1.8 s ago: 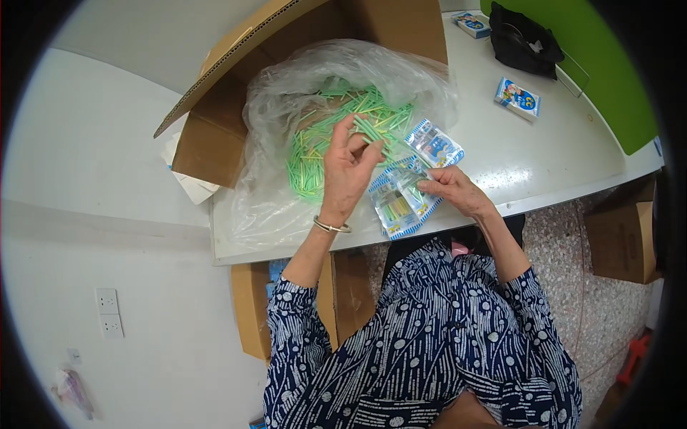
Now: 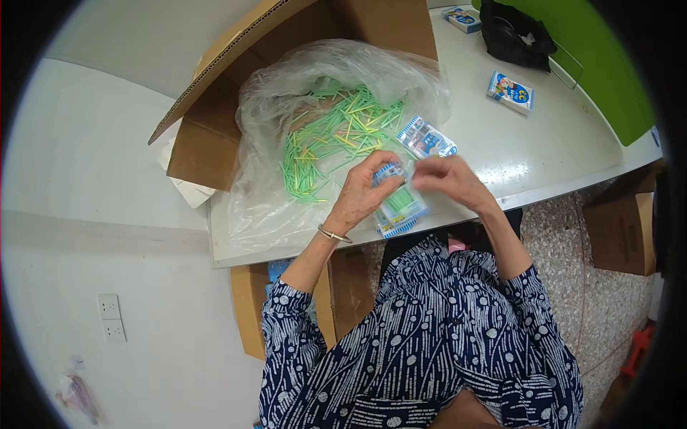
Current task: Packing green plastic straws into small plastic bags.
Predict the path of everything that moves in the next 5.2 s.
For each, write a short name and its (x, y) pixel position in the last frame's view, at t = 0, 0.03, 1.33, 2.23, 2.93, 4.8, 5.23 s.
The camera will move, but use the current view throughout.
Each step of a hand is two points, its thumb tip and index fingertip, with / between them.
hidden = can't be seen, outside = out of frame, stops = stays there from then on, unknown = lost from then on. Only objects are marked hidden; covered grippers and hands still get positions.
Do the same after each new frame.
small blue-striped plastic bag: (396, 194) (395, 195) (381, 214) stops
small blue-striped plastic bag: (427, 139) (427, 139) (422, 166) (407, 175) (397, 182) stops
left hand: (401, 182)/(397, 165) (398, 184)/(394, 167) (405, 158)/(405, 153) (320, 162)/(311, 160) (297, 174)/(295, 171) (314, 149)/(314, 146) (321, 146)/(322, 147)
right hand: (417, 185)/(416, 184) (421, 179)/(421, 176) (426, 164)/(431, 163) (419, 167)/(428, 173) (411, 177)/(426, 185) (412, 178)/(421, 190) (411, 179)/(425, 192)

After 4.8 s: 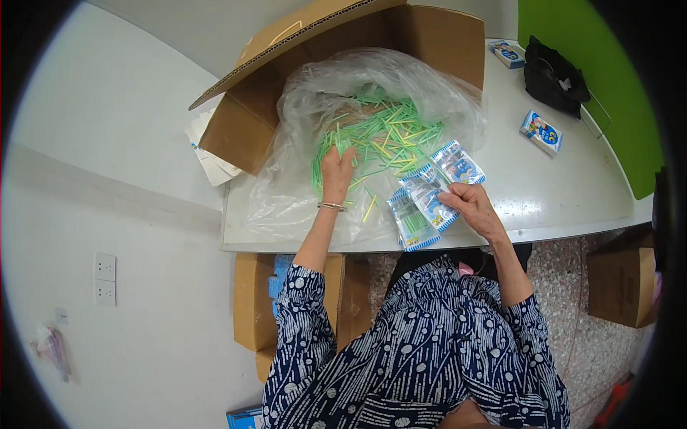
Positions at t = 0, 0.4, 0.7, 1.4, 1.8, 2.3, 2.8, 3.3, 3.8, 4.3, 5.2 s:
small blue-striped plastic bag: (429, 197) (431, 197) (433, 199) (436, 209) (439, 209) (436, 200) (406, 161) (414, 168) (422, 191) (423, 211) (416, 219)
small blue-striped plastic bag: (458, 163) (458, 163) (458, 163) (458, 163) (458, 163) (458, 163) (458, 163) (458, 163) (458, 163) (458, 163) (441, 192)
bunch of green straws: (340, 145) (350, 146) (350, 146) (401, 159) (406, 162) (409, 167) (401, 161) (412, 173) (420, 195) (419, 216) hidden
left hand: (351, 150)/(351, 147) (359, 149)/(359, 151) (360, 147)/(361, 150) (411, 153)/(426, 158) (418, 157)/(428, 156) (420, 164)/(431, 163) (406, 171)/(393, 132) (411, 159)/(405, 138) (422, 176)/(420, 158) (419, 203)/(417, 183) (431, 180)/(430, 178)
right hand: (443, 196)/(449, 209) (443, 196)/(453, 212) (443, 198)/(455, 214) (445, 206)/(455, 221) (446, 208)/(444, 217) (442, 200)/(444, 211) (417, 164)/(417, 173) (415, 174)/(412, 180) (420, 200)/(414, 197) (470, 165)/(480, 157) (446, 191)/(449, 185)

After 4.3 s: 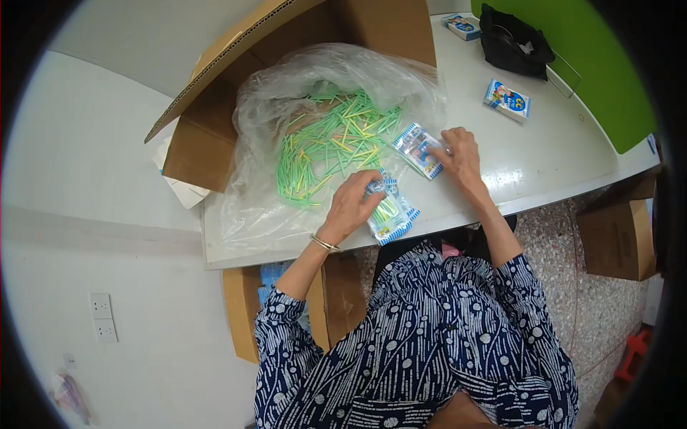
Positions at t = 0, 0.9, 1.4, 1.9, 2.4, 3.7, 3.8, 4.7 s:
small blue-striped plastic bag: (421, 150) (401, 182) (397, 183) (400, 178) (399, 179) (364, 126) (363, 124) (375, 151)
left hand: (385, 194)/(379, 174) (390, 170)/(390, 167) (360, 163)/(360, 166) (316, 170)/(291, 172) (299, 173)/(290, 171) (344, 132)/(345, 131) (336, 132)/(340, 129) (329, 132)/(335, 139)
right hand: (433, 146)/(443, 136) (409, 179)/(412, 171) (409, 182)/(419, 185) (412, 175)/(422, 182) (414, 176)/(423, 184) (371, 127)/(364, 128) (371, 125)/(365, 125) (386, 152)/(385, 157)

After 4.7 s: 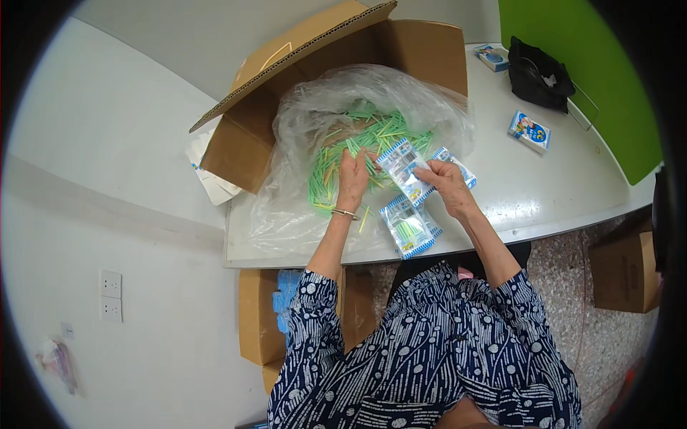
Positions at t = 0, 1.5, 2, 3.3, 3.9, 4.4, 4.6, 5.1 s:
small blue-striped plastic bag: (407, 171) (417, 197) (424, 191) (419, 202) (422, 203) (419, 206) (417, 208) (396, 184)
bunch of green straws: (359, 154) (375, 162) (385, 166) (383, 163) (389, 167) (387, 174) (388, 173) (373, 156)
left hand: (365, 149)/(369, 156) (376, 149)/(386, 154) (396, 168)/(402, 163) (385, 151)/(398, 156) (394, 159)/(407, 157) (391, 169)/(400, 164) (399, 174)/(405, 168) (377, 154)/(386, 147)
right hand: (416, 173)/(414, 177) (411, 187)/(417, 197) (418, 182)/(418, 187) (424, 198)/(419, 203) (426, 196)/(420, 202) (422, 199)/(416, 205) (419, 199)/(422, 213) (399, 177)/(391, 179)

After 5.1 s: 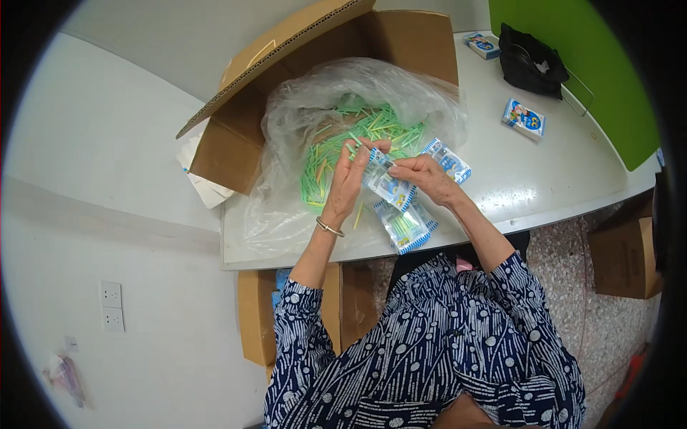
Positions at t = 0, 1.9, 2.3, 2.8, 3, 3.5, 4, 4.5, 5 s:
small blue-striped plastic bag: (388, 179) (398, 225) stops
small blue-striped plastic bag: (448, 162) (434, 162) (418, 183) (409, 194) (410, 202) (413, 194) (414, 193) (416, 191) (425, 187)
left hand: (368, 148)/(377, 141) (409, 179)/(396, 157) (406, 178)/(409, 172) (397, 186)/(402, 181) (399, 187)/(400, 181) (301, 171)/(301, 170) (312, 183)/(301, 190) (317, 175)/(305, 178) (309, 179)/(306, 183)
right hand: (391, 171)/(384, 174) (450, 162)/(451, 151) (430, 182)/(431, 174) (419, 188)/(426, 185) (416, 188)/(426, 188) (425, 181)/(437, 187) (428, 183)/(442, 192) (427, 184)/(440, 191) (434, 178)/(446, 191)

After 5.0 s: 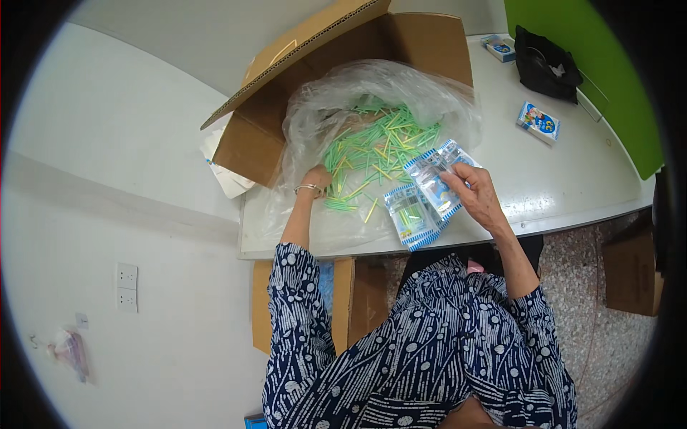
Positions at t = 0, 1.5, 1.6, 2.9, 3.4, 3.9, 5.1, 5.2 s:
small blue-striped plastic bag: (435, 183) (410, 141) (412, 146) (420, 187) (420, 191) (421, 181) (423, 186) (416, 192)
bunch of green straws: hidden (356, 160) (356, 159) (379, 154) (402, 174) (419, 184) (426, 190) (417, 197)
left hand: (327, 174)/(325, 179) (362, 152)/(369, 154) (360, 151)/(368, 153) (385, 148)/(398, 148) (399, 159)/(412, 156) (408, 157)/(405, 146) (424, 175)/(420, 158) (415, 184)/(410, 167)
right hand: (445, 177)/(458, 190) (415, 138)/(411, 141) (418, 142)/(415, 145) (427, 184)/(423, 193) (425, 183)/(423, 192) (424, 172)/(417, 175) (426, 200)/(427, 204) (430, 198)/(429, 200)

